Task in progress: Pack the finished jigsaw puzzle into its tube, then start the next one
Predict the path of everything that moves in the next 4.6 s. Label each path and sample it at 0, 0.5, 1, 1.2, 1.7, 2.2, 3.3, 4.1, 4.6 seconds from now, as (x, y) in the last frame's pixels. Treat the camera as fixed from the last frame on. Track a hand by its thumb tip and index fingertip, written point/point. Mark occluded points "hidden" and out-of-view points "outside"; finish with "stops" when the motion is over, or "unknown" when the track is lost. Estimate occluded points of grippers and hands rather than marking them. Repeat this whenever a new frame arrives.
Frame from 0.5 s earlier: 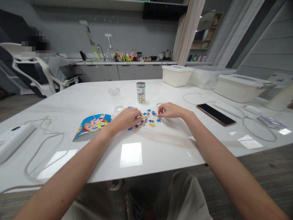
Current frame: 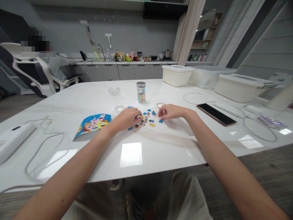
left hand: (141, 118)/(141, 118) (141, 118)/(141, 118) (136, 115)/(137, 115) (135, 116)/(136, 115) (138, 117)/(139, 112) (137, 116)/(138, 112) (138, 115)/(139, 115) (136, 114)/(137, 113) (135, 113)/(136, 112)
right hand: (161, 120)/(159, 118) (158, 117)/(158, 117) (160, 112)/(157, 113) (162, 116)/(160, 115) (163, 117)/(159, 115) (161, 117)/(160, 116) (156, 109)/(150, 109) (153, 110)/(148, 109) (154, 112)/(153, 111)

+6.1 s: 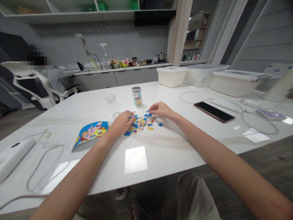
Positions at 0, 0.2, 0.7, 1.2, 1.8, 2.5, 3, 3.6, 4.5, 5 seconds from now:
pile of colorful jigsaw pieces: (142, 122) (143, 122) (143, 122) (141, 122) (141, 123) (141, 122) (141, 123) (143, 127) (143, 130) (143, 132)
left hand: (134, 116)/(135, 118) (135, 117)/(136, 118) (135, 118)/(135, 118) (128, 117)/(127, 115) (129, 118)/(128, 116) (129, 118)/(129, 116) (135, 125)/(137, 121) (139, 125)/(139, 119) (140, 123)/(140, 116) (141, 122)/(138, 114)
right hand: (150, 113)/(149, 112) (151, 110)/(151, 110) (157, 111)/(154, 110) (153, 117)/(151, 117) (155, 118)/(153, 117) (159, 113)/(154, 115) (142, 120)/(141, 114) (145, 120)/(140, 116) (139, 119)/(139, 114) (138, 121)/(136, 117)

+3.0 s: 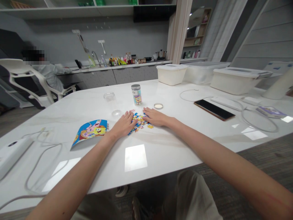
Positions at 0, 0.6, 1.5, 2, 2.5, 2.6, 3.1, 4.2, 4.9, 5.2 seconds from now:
pile of colorful jigsaw pieces: (140, 122) (142, 125) (143, 128) (142, 130) (143, 129) (143, 129) (142, 126) (142, 122) stops
left hand: (134, 123)/(137, 119) (139, 123)/(139, 117) (140, 121)/(139, 114) (140, 120)/(137, 112) (141, 119)/(143, 115) (139, 115)/(142, 112) (123, 104)/(133, 105) (137, 128)/(139, 117) (141, 132)/(144, 122) (137, 129)/(140, 117)
right hand: (142, 118)/(141, 112) (145, 118)/(140, 115) (139, 118)/(139, 112) (137, 119)/(136, 115) (144, 116)/(140, 112) (144, 115)/(140, 112) (146, 101)/(140, 106) (149, 127)/(142, 113) (143, 122)/(140, 117) (148, 122)/(143, 113)

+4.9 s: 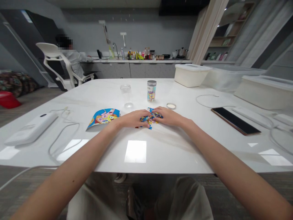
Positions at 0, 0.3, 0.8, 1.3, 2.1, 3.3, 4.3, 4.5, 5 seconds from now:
left hand: (150, 127)/(154, 118) (147, 124)/(151, 113) (140, 125)/(145, 114) (150, 120)/(155, 116) (150, 117)/(151, 114) (156, 121)/(156, 112) (133, 119)/(134, 118) (140, 119)/(140, 119) (141, 116)/(140, 116)
right hand: (153, 119)/(150, 113) (158, 120)/(154, 110) (155, 121)/(151, 113) (153, 118)/(148, 112) (153, 117)/(148, 113) (153, 110)/(148, 107) (154, 111)/(150, 111) (153, 112)/(149, 112) (152, 114)/(149, 112)

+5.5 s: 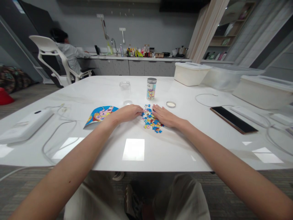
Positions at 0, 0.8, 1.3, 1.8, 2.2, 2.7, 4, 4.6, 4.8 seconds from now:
left hand: (142, 113)/(144, 114) (151, 122)/(153, 115) (150, 115)/(150, 110) (150, 116)/(154, 109) (166, 137)/(171, 124) (158, 124)/(158, 113) (140, 108)/(142, 103) (140, 111)/(146, 106) (139, 112)/(146, 107)
right hand: (152, 113)/(149, 110) (152, 108)/(146, 110) (158, 105)/(154, 107) (168, 105)/(164, 105) (172, 108)/(170, 102) (173, 107)/(166, 102) (158, 121)/(155, 116) (151, 114)/(148, 113) (152, 113)/(151, 114)

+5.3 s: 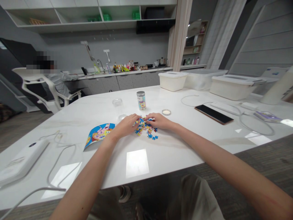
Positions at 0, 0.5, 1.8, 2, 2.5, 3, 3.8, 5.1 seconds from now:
left hand: (138, 123)/(142, 120) (144, 124)/(144, 122) (145, 126)/(144, 128) (145, 125)/(144, 126) (144, 124)/(144, 125) (142, 124)/(142, 127) (137, 123)/(135, 123) (134, 127)/(132, 126)
right hand: (147, 122)/(144, 122) (146, 124)/(145, 120) (147, 123)/(145, 116) (147, 122)/(145, 116) (146, 124)/(144, 118) (149, 122)/(148, 120) (151, 123)/(148, 120) (155, 132)/(153, 131)

